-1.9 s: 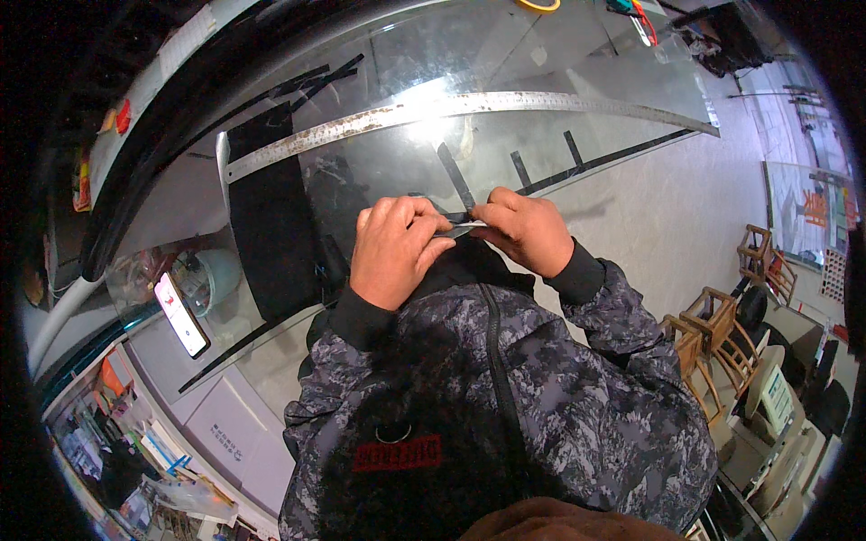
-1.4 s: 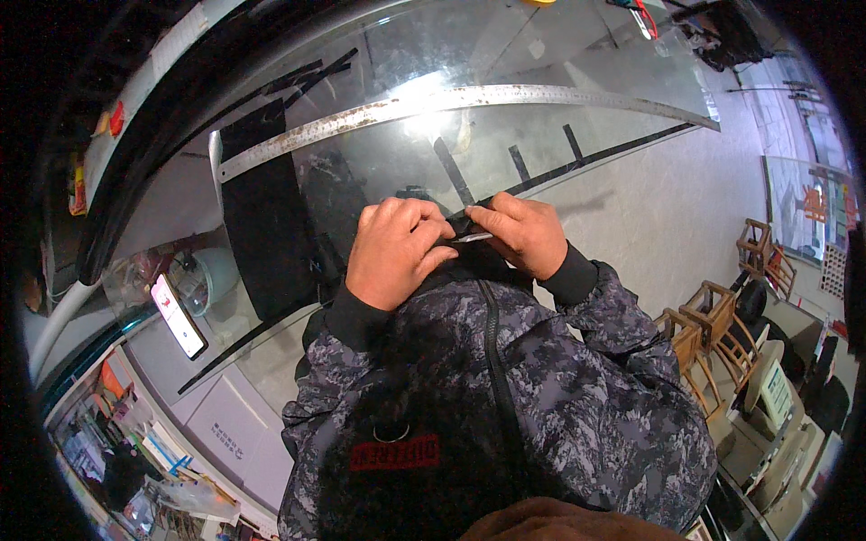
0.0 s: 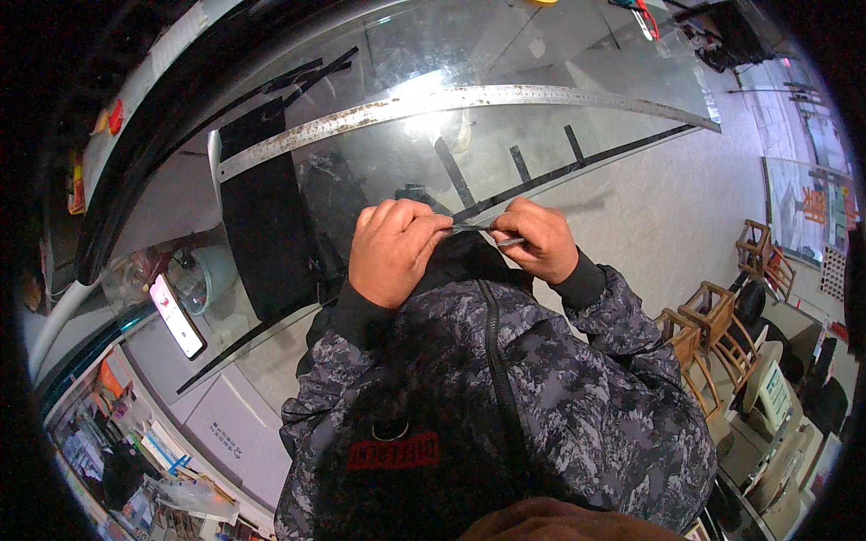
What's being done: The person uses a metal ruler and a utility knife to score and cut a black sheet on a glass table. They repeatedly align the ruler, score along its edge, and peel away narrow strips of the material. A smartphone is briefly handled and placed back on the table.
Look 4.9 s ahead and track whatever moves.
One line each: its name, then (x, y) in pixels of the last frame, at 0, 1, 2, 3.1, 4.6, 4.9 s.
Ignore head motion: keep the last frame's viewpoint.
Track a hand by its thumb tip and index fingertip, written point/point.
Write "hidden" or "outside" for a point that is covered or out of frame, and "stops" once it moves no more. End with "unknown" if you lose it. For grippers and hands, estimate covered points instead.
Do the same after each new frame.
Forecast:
silver utility knife: (513, 241) (528, 187) (484, 166) (468, 145) stops
short black film strip with rounded ends: (457, 227) (441, 205) (397, 166) (426, 198) (452, 207) (450, 192)
left hand: (440, 235)/(445, 222) (429, 214)/(423, 213) (388, 166)/(391, 155) (397, 222)/(422, 189) (444, 213)/(433, 173) (449, 209)/(438, 169)
right hand: (493, 241)/(495, 227) (497, 193)/(496, 198) (454, 182)/(443, 176) (469, 159)/(464, 133) (481, 158)/(479, 149) (480, 154)/(481, 147)

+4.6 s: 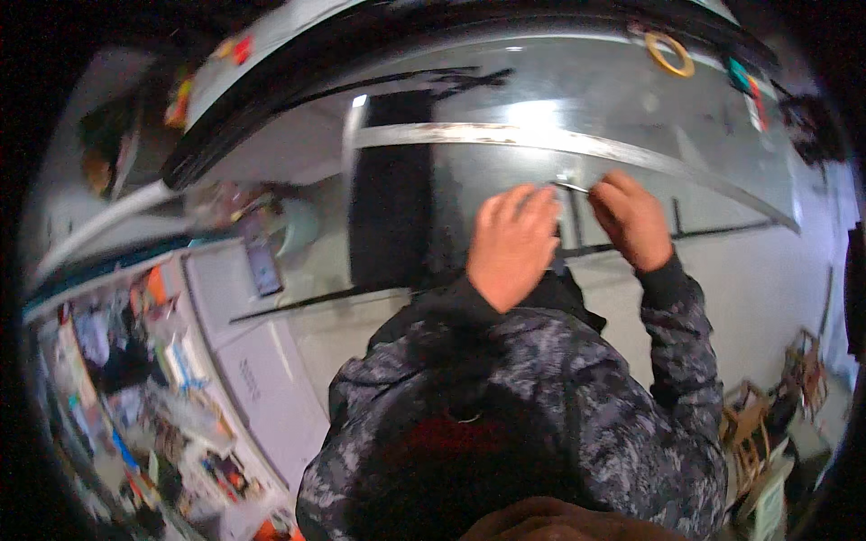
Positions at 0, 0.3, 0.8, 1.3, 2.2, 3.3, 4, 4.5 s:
silver utility knife: (582, 189) (584, 190) (587, 188) (594, 184) (606, 179) (636, 185) stops
short black film strip with rounded ends: (559, 241) (561, 227) (560, 223) stops
left hand: (551, 244)/(552, 206) (555, 242)/(557, 204) (557, 242)/(559, 201) (297, 229)/(278, 212) (496, 283)/(481, 243) (564, 280)/(572, 261) (288, 309)/(280, 293) (292, 299)/(283, 286)
right hand: (596, 205)/(596, 197) (595, 201)/(598, 195) (595, 198)/(598, 190) (600, 193)/(602, 187) (615, 190)/(616, 183) (640, 196)/(641, 191) (635, 185)/(635, 182) (636, 185)/(636, 181)

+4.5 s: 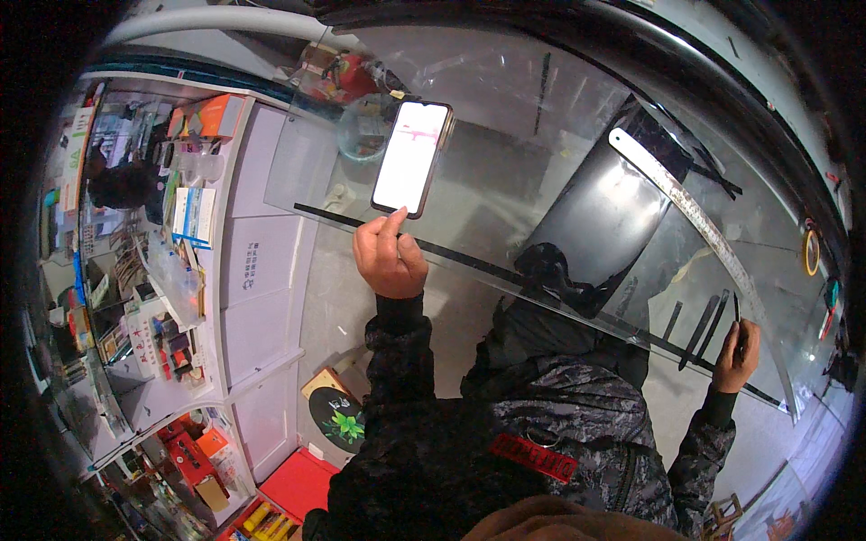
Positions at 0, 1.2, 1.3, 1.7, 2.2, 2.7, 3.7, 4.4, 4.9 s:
silver utility knife: (739, 322) (734, 323) (734, 327) (727, 317) (721, 316) (721, 313) (718, 317) (714, 319) (711, 321)
left hand: (406, 230)/(399, 207) (666, 390)/(683, 381) (668, 389)/(683, 381) (668, 366)/(691, 347) (672, 330)/(694, 301) stops
right hand: (737, 326)/(738, 322) (731, 331)/(735, 323) (731, 332)/(736, 324) (717, 325)/(725, 317) (708, 324)/(716, 316) (708, 322)/(717, 316) (706, 328)/(714, 326) (697, 333)/(704, 329) (693, 334)/(700, 331)

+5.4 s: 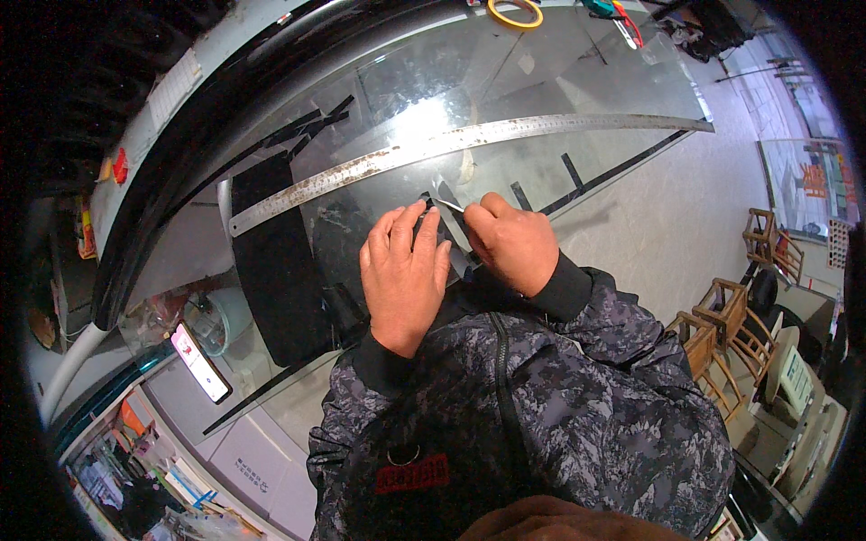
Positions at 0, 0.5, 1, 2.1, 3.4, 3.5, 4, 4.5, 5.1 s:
silver utility knife: (460, 210) (468, 207) (462, 101) (470, 112) (465, 146) (466, 184) (481, 213) stops
short black film strip with rounded ends: (449, 242) (450, 238) (434, 230) (422, 244) (431, 240) (432, 238) (432, 244) stops
left hand: (441, 247)/(433, 211) (440, 246)/(430, 214) (445, 240)/(417, 202) (439, 294)/(417, 254) (461, 274)/(446, 230) (462, 275)/(446, 230) (462, 276)/(446, 232) (461, 277)/(452, 238) (459, 277)/(451, 239)
right hand: (471, 232)/(475, 224) (478, 229)/(480, 218) (475, 110)/(467, 95) (446, 287)/(433, 255) (480, 165)/(461, 149) (488, 198)/(467, 177) (508, 230)/(487, 207) (508, 233)/(492, 216) (503, 231)/(487, 215)

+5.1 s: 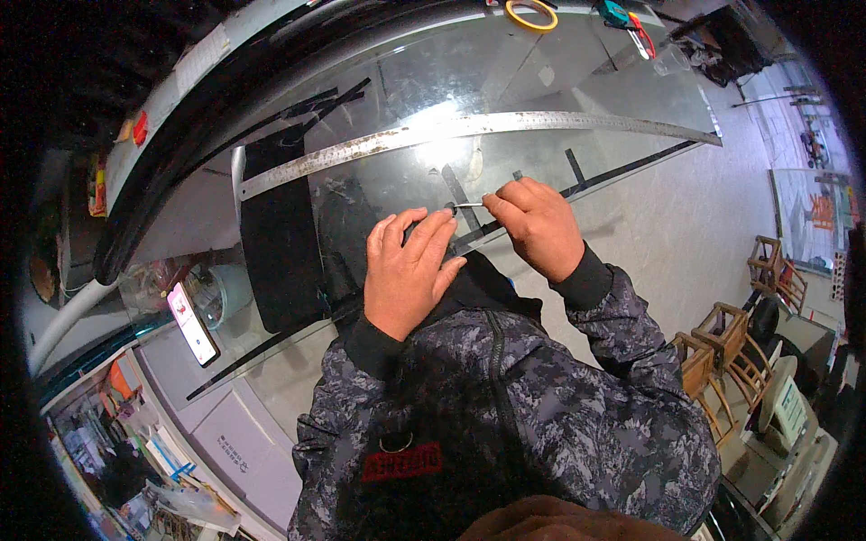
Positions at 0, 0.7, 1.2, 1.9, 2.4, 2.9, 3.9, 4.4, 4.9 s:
silver utility knife: (482, 204) (481, 207) (483, 210) (483, 219) (483, 222) (482, 227) (481, 230) (501, 208) (482, 98)
right hand: (503, 219)/(488, 202) (501, 224)/(488, 206) (503, 227)/(488, 208) (496, 242)/(488, 221) (494, 249)/(494, 233) (491, 253)/(493, 240) (490, 258)/(492, 249) (512, 232)/(505, 213) (494, 110)/(488, 97)

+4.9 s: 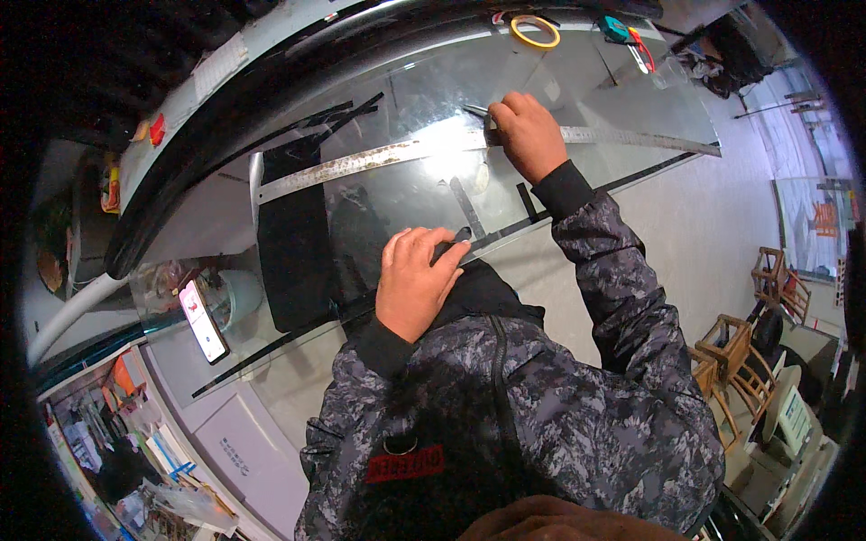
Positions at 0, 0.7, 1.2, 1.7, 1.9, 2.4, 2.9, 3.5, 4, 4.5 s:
short black film strip with rounded ends: (445, 246) (446, 249) (435, 256) (450, 270) (452, 270) (454, 271) (450, 265) (456, 261) (413, 251) (409, 231)
left hand: (455, 272)/(465, 244) (454, 272)/(465, 243) (441, 279)/(448, 253) (446, 280)/(444, 272) (445, 278)/(443, 270) (445, 278)/(439, 269) (445, 270)/(436, 264) (451, 269)/(446, 263) (406, 252)/(402, 246) (403, 233)/(395, 228)
right hand: (500, 125)/(494, 112) (505, 239)/(471, 220) (498, 243)/(476, 219) (475, 270)/(464, 243) (469, 270)/(459, 250) (465, 268)/(460, 256) (461, 267)/(462, 258) (470, 266)/(471, 256) (523, 209)/(523, 211) (483, 214)/(493, 210)

